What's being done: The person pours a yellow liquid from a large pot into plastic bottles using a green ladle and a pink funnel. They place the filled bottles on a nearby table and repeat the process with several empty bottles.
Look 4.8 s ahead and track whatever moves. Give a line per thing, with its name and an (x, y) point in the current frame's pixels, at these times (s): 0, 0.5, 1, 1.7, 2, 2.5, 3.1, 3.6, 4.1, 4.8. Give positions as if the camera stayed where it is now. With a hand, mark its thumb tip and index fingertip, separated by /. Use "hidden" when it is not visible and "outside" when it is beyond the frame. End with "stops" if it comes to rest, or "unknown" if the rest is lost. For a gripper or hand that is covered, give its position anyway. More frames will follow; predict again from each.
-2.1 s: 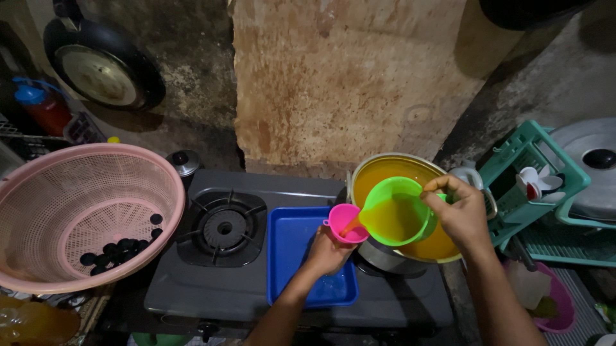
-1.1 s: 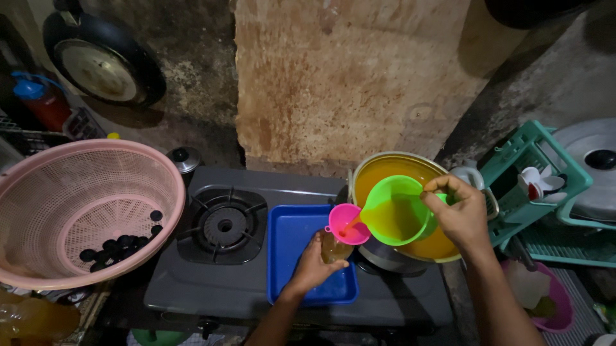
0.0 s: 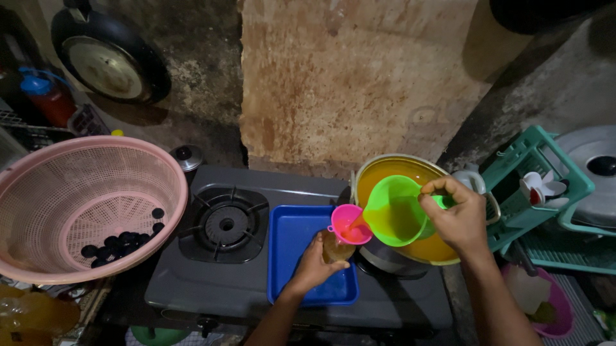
green plastic ladle cup: (398, 210) (397, 209) (395, 209) (431, 220) (408, 230) (423, 231) (416, 236) (419, 242) stops
pink funnel: (351, 225) (351, 224) (351, 223) (346, 224) (343, 226) (343, 224) (342, 229) (348, 236) (342, 264) hidden
clear plastic bottle: (336, 249) (336, 248) (337, 247) (332, 248) (332, 249) (334, 250) (333, 255) (332, 262) (300, 258) (281, 308)
left hand: (349, 266)/(329, 228) (350, 266)/(329, 228) (350, 265)/(328, 228) (344, 264)/(331, 232) (344, 264)/(329, 231) (349, 265)/(332, 233) (348, 269)/(330, 238) (345, 275)/(325, 242) (315, 270)/(289, 244) (299, 308)/(267, 283)
right hand: (425, 195)/(426, 190) (424, 195)/(426, 188) (422, 196)/(423, 189) (438, 223)/(439, 217) (423, 227)/(425, 221) (444, 252)/(455, 238) (426, 263)/(441, 239) (373, 254)/(371, 242) (353, 282)/(351, 274) (275, 301)/(276, 277)

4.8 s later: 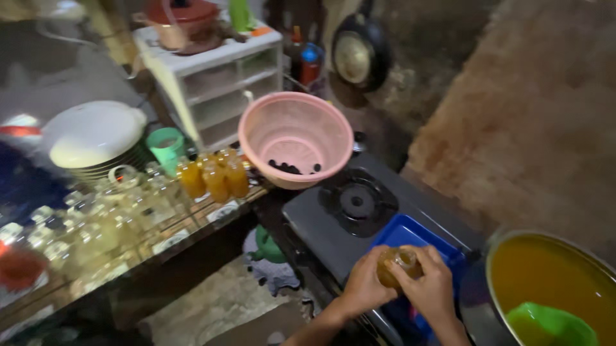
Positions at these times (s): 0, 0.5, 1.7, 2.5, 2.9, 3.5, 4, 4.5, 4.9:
pink funnel: hidden hidden hidden hidden hidden hidden (341, 219) (426, 276) (484, 256)
clear plastic bottle: (396, 268) (314, 241) (193, 198) (192, 202) (192, 202) (192, 202) (192, 202) hidden hidden
clear plastic bottle: hidden hidden (145, 185) (145, 185) (140, 192) (151, 174) (226, 172) (387, 242) (427, 249)
left hand: (402, 286)/(391, 249) (309, 259)/(299, 227) (160, 206)/(157, 190) (154, 204)/(148, 190) (144, 203)/(143, 190) (173, 189)/(147, 169) (243, 200)/(232, 161) (393, 266)/(392, 216) (429, 277)/(428, 231)
right hand: (391, 263)/(403, 248) (299, 237)/(305, 223) (178, 188)/(186, 181) (160, 188)/(155, 171) (155, 194)/(149, 184) (145, 169)/(151, 157) (221, 163)/(234, 149) (424, 281)/(437, 268) (480, 279)/(485, 278)

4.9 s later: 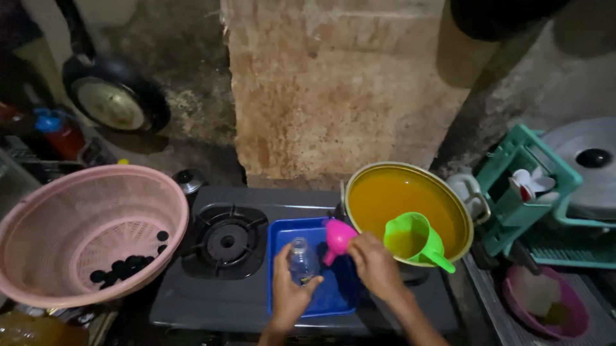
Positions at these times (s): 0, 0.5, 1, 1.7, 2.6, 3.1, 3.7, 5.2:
green plastic ladle cup: (413, 239) (413, 239) (408, 229) (394, 223) (386, 211) (378, 211) stops
pink funnel: (339, 237) (334, 220) (320, 222) (328, 228) stops
clear plastic bottle: (302, 262) (327, 256) (322, 252) stops
left hand: (321, 280)/(292, 244) (342, 273)/(315, 236) (338, 262)/(311, 234) (335, 244)/(327, 233) stops
right hand: (350, 251)/(352, 247) (354, 246)/(345, 232) (419, 254)/(429, 229) (412, 219)/(408, 214) (427, 209)/(422, 202) (418, 204)/(412, 199) (414, 205)/(410, 200) (410, 202)/(405, 197)

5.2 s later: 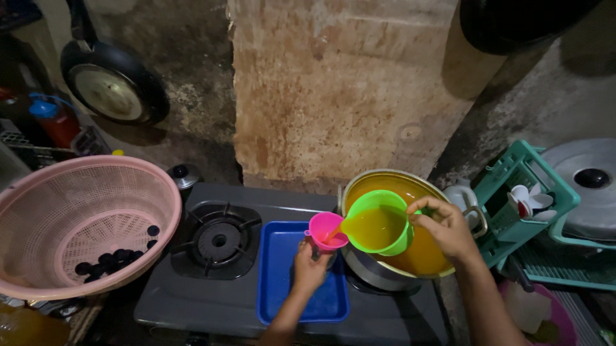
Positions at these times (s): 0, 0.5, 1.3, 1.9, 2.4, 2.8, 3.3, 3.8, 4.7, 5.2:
green plastic ladle cup: (378, 222) (377, 220) (377, 220) (377, 217) (377, 217) (375, 217) (374, 217) (370, 215) (365, 215) (363, 217)
left hand: (333, 249)/(325, 236) (331, 250)/(324, 237) (331, 250)/(323, 236) (332, 249)/(324, 236) (331, 249)/(326, 238) (332, 249)/(325, 237) (332, 250)/(326, 237) (332, 250)/(325, 237) (335, 260)/(304, 217) (308, 236)/(304, 230)
right hand: (414, 217)/(410, 212) (411, 215)/(407, 210) (410, 214)/(405, 210) (409, 213)/(403, 209) (409, 213)/(402, 208) (407, 213)/(402, 208) (405, 214)/(400, 209) (402, 212)/(395, 209) (394, 213)/(391, 207) (389, 215)/(385, 210)

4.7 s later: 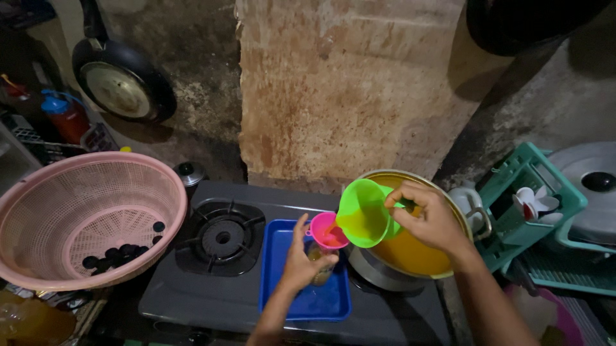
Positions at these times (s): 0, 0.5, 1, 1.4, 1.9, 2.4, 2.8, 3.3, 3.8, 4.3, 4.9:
green plastic ladle cup: (367, 213) (364, 215) (359, 212) (357, 205) (368, 204) (406, 219) (402, 224) (391, 216) (377, 214) (376, 212) (371, 212)
left hand: (337, 258)/(306, 215) (309, 234)/(306, 228) (310, 232)/(310, 239) stops
right hand: (395, 211)/(392, 205) (391, 213)/(386, 208) (383, 214)/(379, 209) (375, 225)/(371, 217) (400, 210)/(393, 206) (407, 234)/(406, 227) (432, 218)/(429, 216) (433, 212)/(428, 208) (407, 207)/(403, 203) (403, 207)/(401, 203) (399, 208)/(396, 204)

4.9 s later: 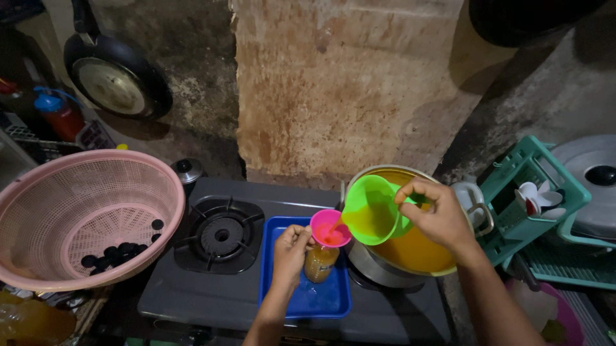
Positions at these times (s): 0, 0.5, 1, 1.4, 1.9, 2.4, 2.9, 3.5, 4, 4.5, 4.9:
green plastic ladle cup: (373, 210) (371, 210) (369, 210) (369, 210) (367, 210) (366, 210) (366, 209) (409, 222) (422, 232) (409, 242) (413, 245)
left hand: (309, 228)/(311, 236) (310, 229)/(311, 236) (309, 229)/(311, 236) (309, 229)/(311, 237) (310, 229)/(311, 237) (309, 230)/(311, 238) (310, 231)/(311, 239) (309, 233)/(310, 242) (307, 235)/(309, 243) (307, 238)/(309, 243) (309, 250)/(305, 241)
right hand: (402, 206)/(399, 202) (400, 208)/(397, 203) (399, 210)/(396, 205) (396, 211)/(393, 206) (393, 213)/(390, 207) (389, 215)/(386, 208) (389, 215)/(385, 209) (434, 239)/(435, 232) (412, 256)/(409, 245) (425, 249)/(430, 239) (426, 270)/(436, 263)

